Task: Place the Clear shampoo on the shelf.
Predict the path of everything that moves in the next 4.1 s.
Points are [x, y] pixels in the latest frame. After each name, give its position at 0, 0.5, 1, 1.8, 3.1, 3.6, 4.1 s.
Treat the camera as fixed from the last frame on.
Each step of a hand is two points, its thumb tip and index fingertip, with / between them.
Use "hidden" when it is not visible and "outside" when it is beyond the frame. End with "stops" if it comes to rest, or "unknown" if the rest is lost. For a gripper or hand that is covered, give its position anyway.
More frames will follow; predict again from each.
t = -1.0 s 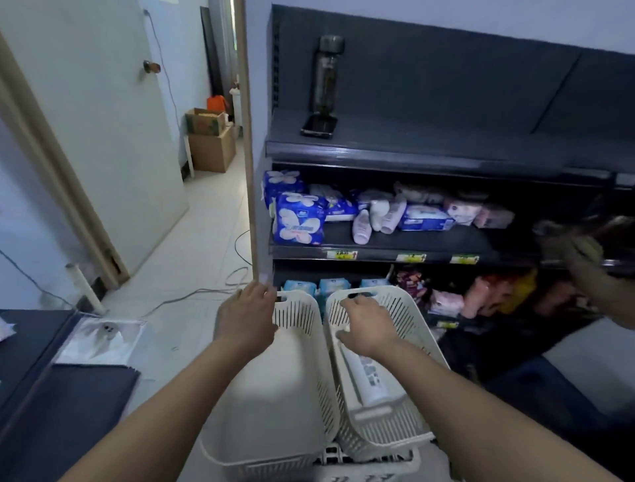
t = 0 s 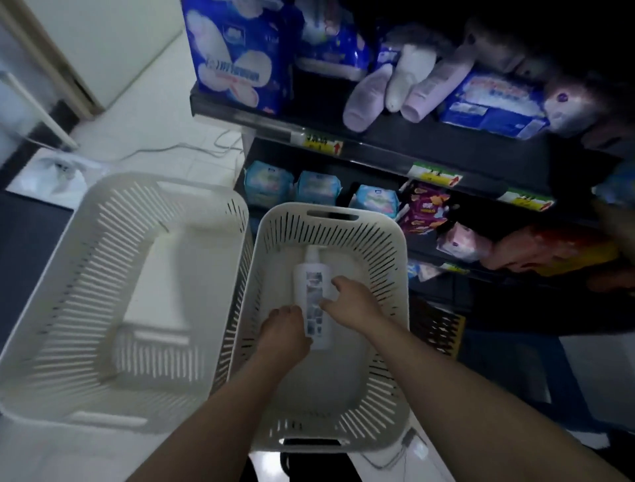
white Clear shampoo pump bottle: [313, 298] [318, 299] [332, 298] [79, 250] hidden hidden hidden
left hand: [309, 337]/[298, 318] [336, 334]/[312, 326] [332, 321]/[320, 320] [162, 312]/[122, 279] unknown
right hand: [318, 299]/[331, 288] [309, 280]/[325, 278] [314, 285]/[332, 276] [63, 215]/[83, 152] unknown

